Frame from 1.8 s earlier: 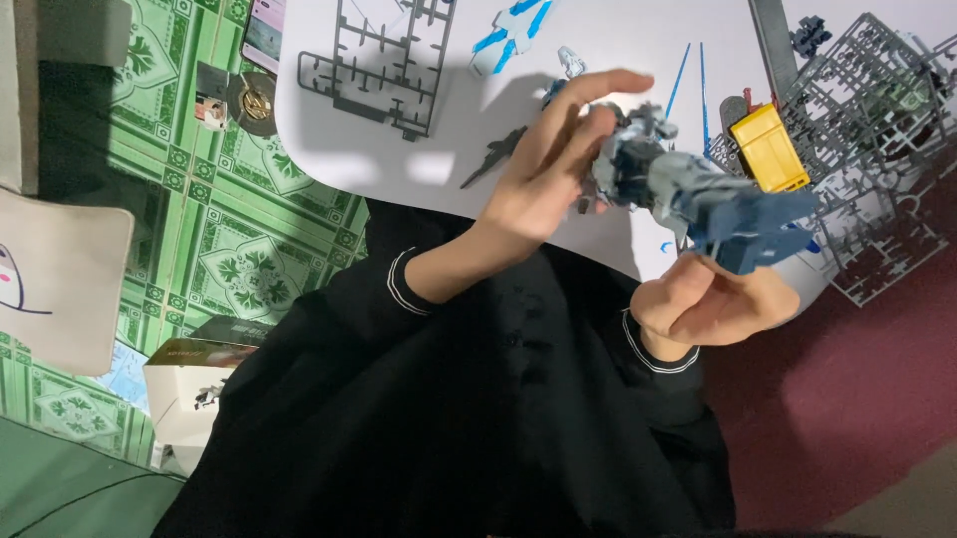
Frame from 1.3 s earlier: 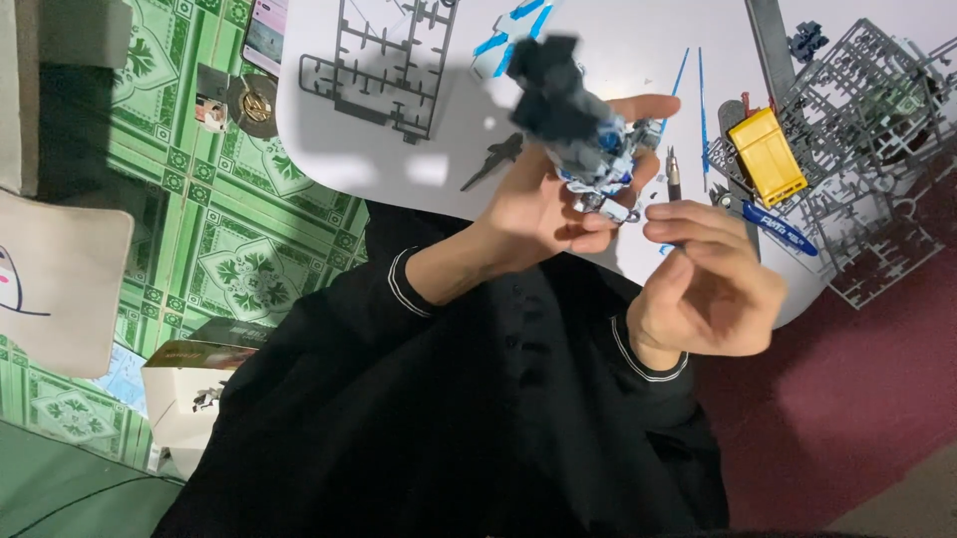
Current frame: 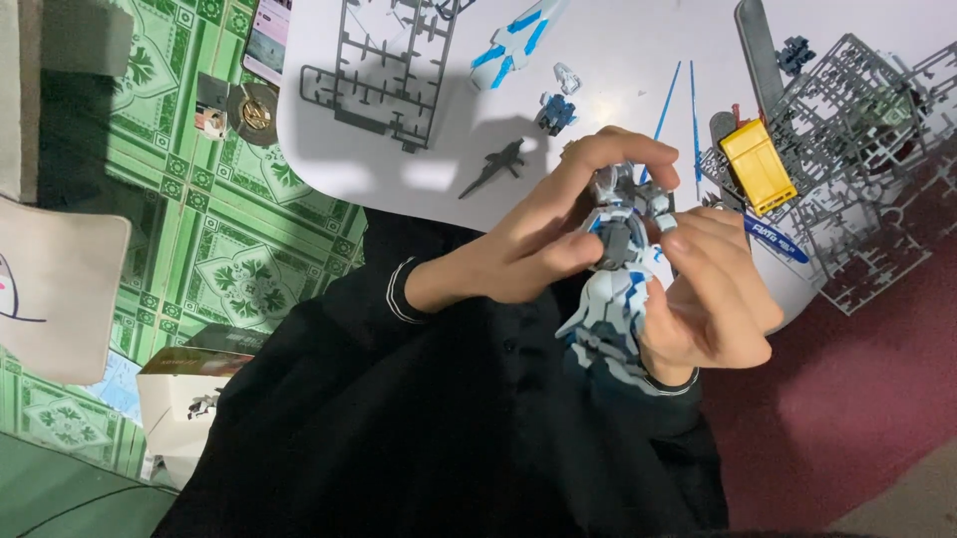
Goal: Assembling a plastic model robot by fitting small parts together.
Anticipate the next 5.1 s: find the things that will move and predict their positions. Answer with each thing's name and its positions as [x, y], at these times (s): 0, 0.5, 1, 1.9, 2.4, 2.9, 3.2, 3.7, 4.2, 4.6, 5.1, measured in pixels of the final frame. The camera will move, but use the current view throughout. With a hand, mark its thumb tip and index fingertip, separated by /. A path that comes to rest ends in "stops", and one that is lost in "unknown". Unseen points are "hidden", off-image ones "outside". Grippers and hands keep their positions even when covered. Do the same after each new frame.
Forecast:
white and blue model robot: [622, 284] [647, 305] [638, 300] [598, 269] [599, 264] [584, 232] [631, 177] [846, 67] outside outside outside
tiny blue plastic part: hidden hidden hidden [697, 249] [692, 249] [693, 219] [776, 206] outside hidden hidden hidden
left hand: [597, 238]/[668, 160] [628, 302]/[670, 193] [609, 286]/[669, 183] [587, 222]/[677, 174] [596, 212]/[676, 169] [587, 180]/[678, 145] [662, 107]/[775, 62] outside unknown
right hand: [652, 272]/[668, 241] [673, 283]/[695, 257] [675, 263]/[686, 245] [699, 249]/[736, 231] [696, 247]/[703, 237] [696, 216]/[703, 212] [856, 186]/[853, 185] outside outside outside outside

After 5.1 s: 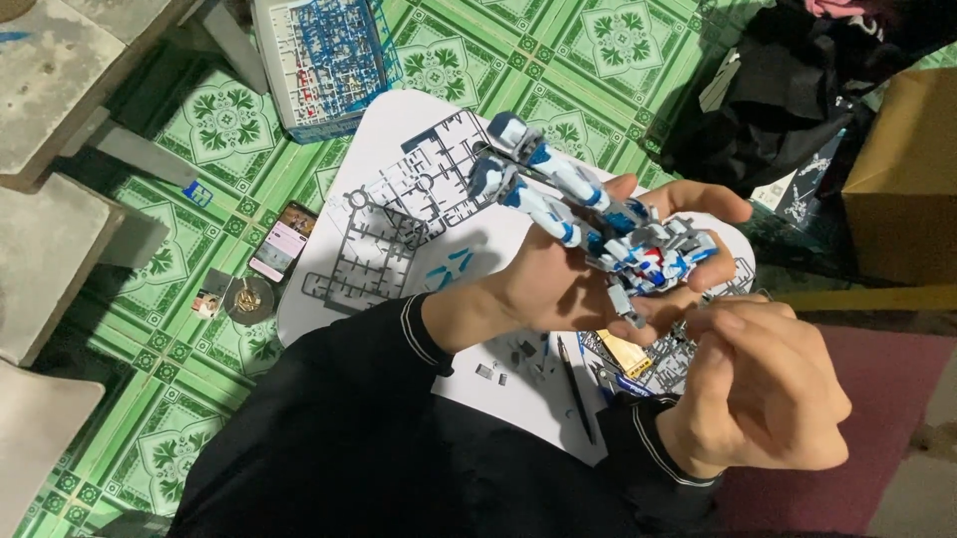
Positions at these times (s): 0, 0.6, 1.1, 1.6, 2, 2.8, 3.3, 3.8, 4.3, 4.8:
white and blue model robot: [601, 232] [720, 296] [750, 295] [760, 281] [756, 244] [742, 326] [752, 302] [721, 210] [659, 280] [663, 334]
left hand: [604, 224]/[734, 215] [662, 213]/[733, 206] [669, 243]/[730, 201] [669, 271]/[711, 207] [651, 256]/[669, 249] [643, 287]/[630, 309] [651, 289]/[652, 277] [660, 244]/[674, 192] [641, 240]/[676, 202] [653, 257]/[690, 242]
right hand: [717, 332]/[729, 314] [673, 297]/[713, 318] [722, 304]/[738, 311] [757, 302]/[787, 289] [725, 264]/[726, 269] [774, 313]/[743, 314] [662, 332]/[683, 325] [687, 358]/[690, 362] [733, 306]/[747, 318] [702, 311]/[713, 311]

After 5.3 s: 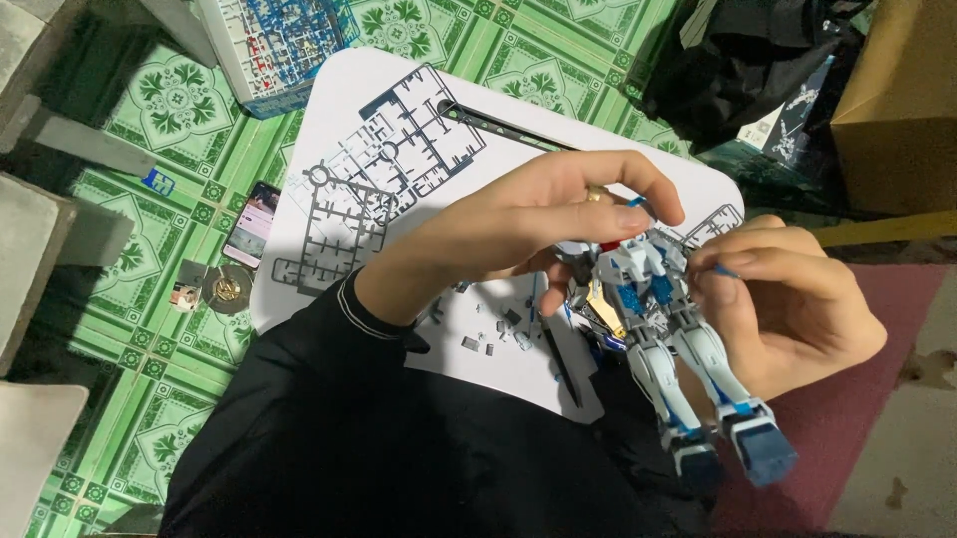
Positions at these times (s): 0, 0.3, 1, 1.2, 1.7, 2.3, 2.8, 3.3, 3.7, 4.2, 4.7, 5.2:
white and blue model robot: [665, 321] [701, 334] [707, 235] [700, 182] [714, 155] [760, 182] [706, 228] [700, 244] [727, 252] [745, 235] [739, 220] [751, 278]
tiny blue plastic part: [724, 271] [726, 268] [750, 238] [757, 229] [775, 205] [775, 238] [727, 308] [710, 334] [717, 325] hidden hidden hidden
left hand: [646, 222]/[674, 230] [644, 229]/[667, 236] [625, 191]/[665, 228] [613, 156]/[663, 235] [635, 203]/[689, 236] [630, 245]/[674, 252] [625, 247]/[686, 256] [618, 252]/[680, 269] [630, 277]/[670, 271] [630, 266]/[666, 267] [616, 252]/[623, 275] [618, 303]/[659, 287]
right hand: [717, 266]/[734, 261] [744, 323]/[740, 260] [735, 240]/[782, 213] [748, 220]/[751, 228] [768, 210]/[771, 205] [762, 236]/[752, 238] [728, 299]/[741, 299] [708, 319]/[724, 322] [714, 318]/[725, 307] [738, 290]/[742, 298] [741, 264]/[739, 270] [749, 298]/[801, 272]

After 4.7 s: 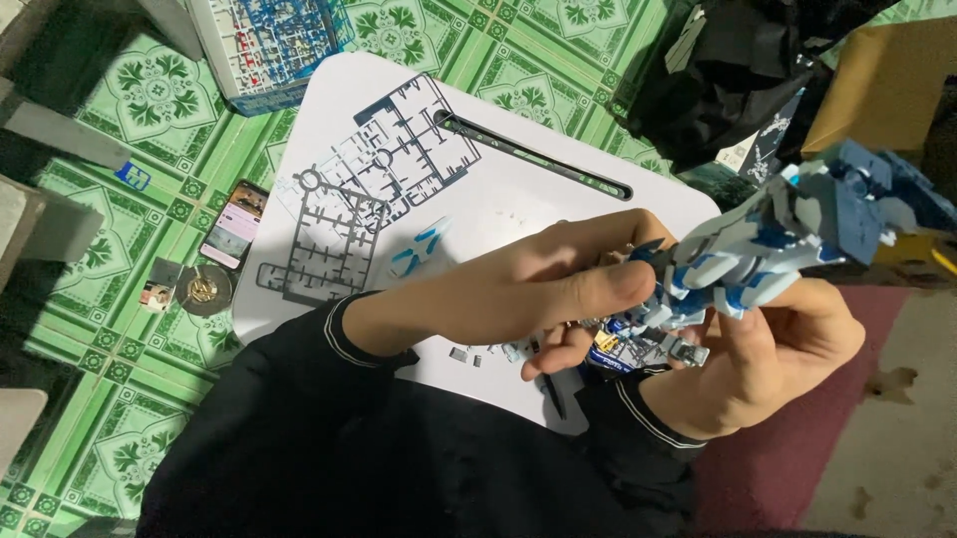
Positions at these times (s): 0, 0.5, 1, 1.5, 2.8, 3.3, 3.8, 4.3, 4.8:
white and blue model robot: [748, 251] [750, 305] [749, 303] [745, 299] [656, 387] [539, 364] [478, 362] [463, 345] [485, 359]
left hand: [649, 285]/[640, 301] [636, 330]/[669, 313] [641, 318]/[667, 308] [647, 301]/[669, 302] [632, 403]/[663, 321] [526, 367]/[540, 346] [474, 352]/[483, 343] [470, 364]/[465, 310] [483, 387]/[508, 320]
right hand: [740, 290]/[737, 296] [741, 321]/[789, 298] [715, 298]/[770, 324] [701, 295]/[703, 328] [777, 260]/[770, 252] [627, 314]/[629, 304] [536, 378]/[550, 389] [532, 366]/[527, 358] [491, 383]/[503, 350]

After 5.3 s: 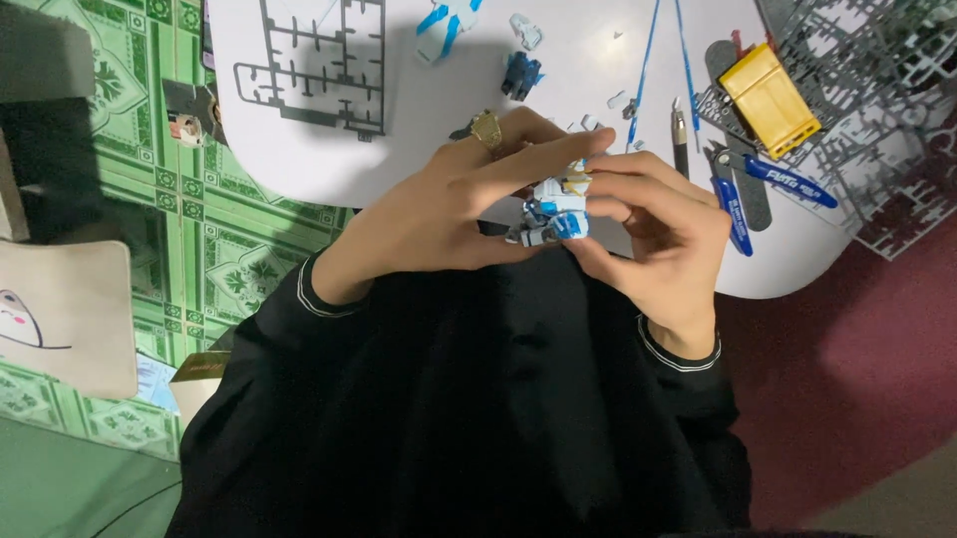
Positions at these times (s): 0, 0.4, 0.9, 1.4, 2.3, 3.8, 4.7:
white and blue model robot: [553, 212] [552, 195] [553, 197] [555, 195] [557, 186] [520, 156] [520, 180]
robot upper torso with head and arms: hidden hidden hidden hidden hidden [593, 169] [524, 37]
red robot waist piece: hidden hidden hidden hidden hidden [541, 150] [533, 177]
left hand: [559, 247]/[595, 139] [572, 239]/[589, 102] [578, 208]/[601, 97] [577, 222]/[588, 97] [573, 217]/[574, 94] [559, 198]/[530, 117] [530, 200]/[509, 135]
right hand: [566, 228]/[576, 185] [571, 220]/[584, 181] [587, 202]/[593, 181] [575, 204]/[595, 171] [606, 215]/[607, 173] [619, 192]/[587, 124] [522, 209]/[537, 140]

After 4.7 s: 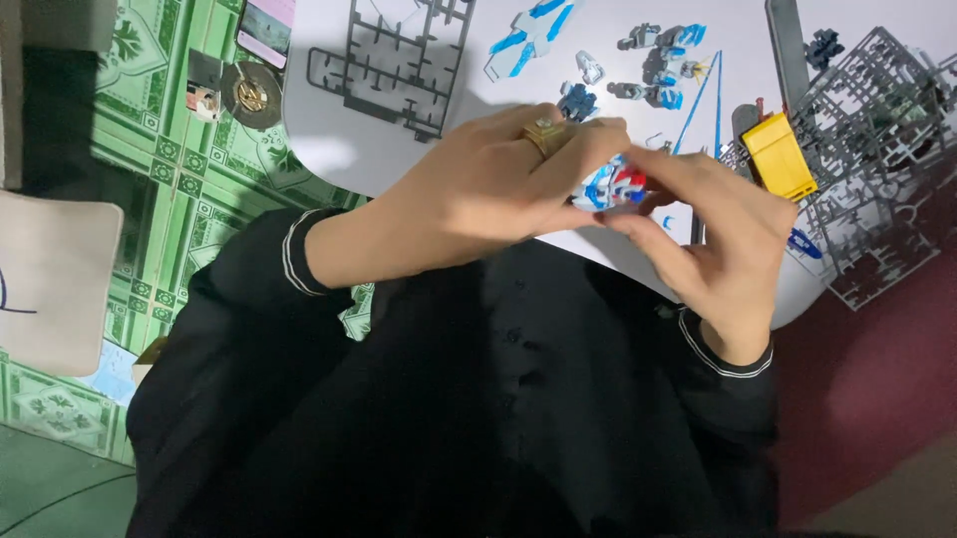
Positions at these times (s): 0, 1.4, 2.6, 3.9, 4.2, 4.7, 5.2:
white and blue model robot: [604, 187] [573, 272] [575, 238] [592, 235] [582, 235] [623, 270] [660, 263]
red robot waist piece: [631, 184] [601, 275] [686, 100] stops
left hand: [596, 209]/[611, 144] [563, 285]/[571, 241] [581, 288]/[601, 201] [587, 261]/[625, 198] [608, 211]/[627, 174] [615, 223]/[645, 178] [619, 257]/[627, 183]
right hand: [607, 213]/[630, 154] [587, 283]/[604, 263] [683, 125]/[692, 91] [604, 262]/[645, 201] [617, 228]/[653, 191] [642, 210]/[641, 200] [637, 274]/[688, 201]

